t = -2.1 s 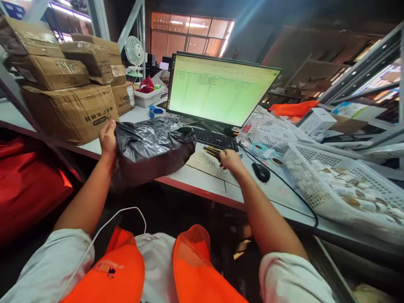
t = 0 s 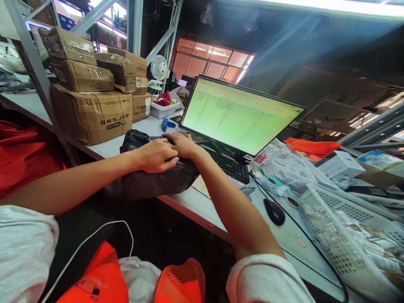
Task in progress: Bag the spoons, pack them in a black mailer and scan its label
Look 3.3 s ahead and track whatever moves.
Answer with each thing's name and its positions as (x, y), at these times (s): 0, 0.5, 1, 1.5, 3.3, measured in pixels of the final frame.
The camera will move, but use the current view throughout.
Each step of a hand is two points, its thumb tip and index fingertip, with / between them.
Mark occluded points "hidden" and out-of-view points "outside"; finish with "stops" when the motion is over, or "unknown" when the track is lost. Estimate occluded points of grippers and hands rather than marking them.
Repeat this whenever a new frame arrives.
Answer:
black plastic mailer bag: (158, 173) (145, 157) (152, 143) (148, 148) (150, 204)
taped brown cardboard box: hidden (165, 168) (160, 166) (153, 169) (157, 163)
left hand: (178, 159)/(168, 162) (157, 202)/(145, 198) (121, 238)/(118, 235) (109, 148)/(112, 150) (155, 116)/(158, 115)
right hand: (165, 143)/(162, 135) (164, 137)/(166, 141) (169, 133)/(173, 142) (159, 142)/(160, 130) (188, 134)/(191, 140)

